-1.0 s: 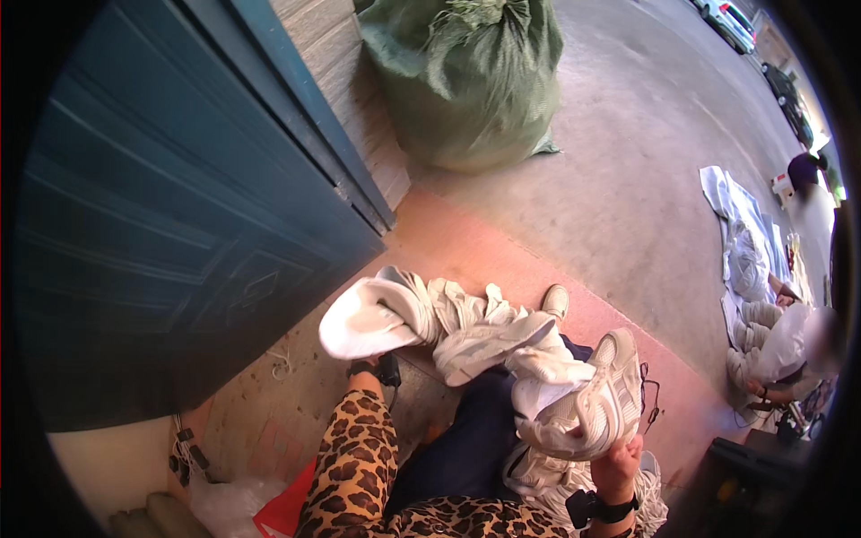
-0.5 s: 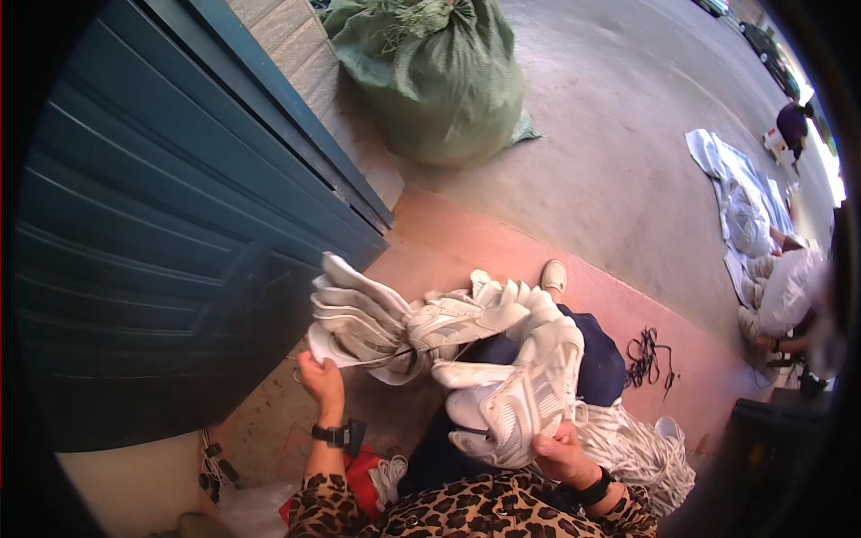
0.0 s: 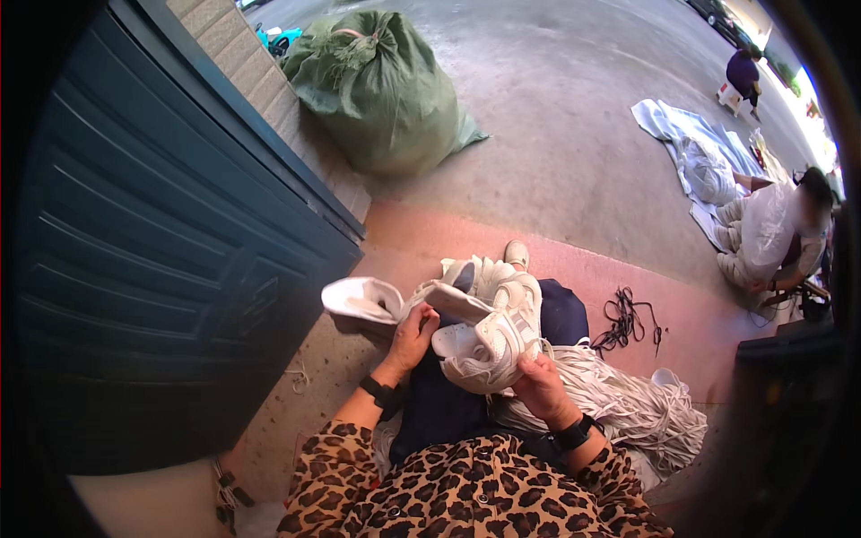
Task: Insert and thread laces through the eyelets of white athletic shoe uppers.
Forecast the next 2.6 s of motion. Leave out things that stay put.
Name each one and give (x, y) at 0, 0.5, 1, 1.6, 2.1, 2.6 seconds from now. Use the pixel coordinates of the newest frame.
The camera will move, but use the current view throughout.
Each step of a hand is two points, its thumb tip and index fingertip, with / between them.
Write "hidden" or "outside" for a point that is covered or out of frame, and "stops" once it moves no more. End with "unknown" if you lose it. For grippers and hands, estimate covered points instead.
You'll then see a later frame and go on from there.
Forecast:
bundle of white shoe uppers: (474, 323) (491, 330) (472, 334) (483, 327) (515, 339) (506, 326)
left hand: (433, 321)/(431, 310) (448, 311)/(451, 288) (434, 283)/(430, 292) (445, 346)/(451, 338) (499, 412)/(505, 382) (498, 384)/(497, 366)
right hand: (520, 358)/(498, 346) (514, 337)/(499, 335) (501, 342)/(486, 337) (530, 338)/(509, 325) (559, 341)/(547, 331) (519, 378)/(504, 374)

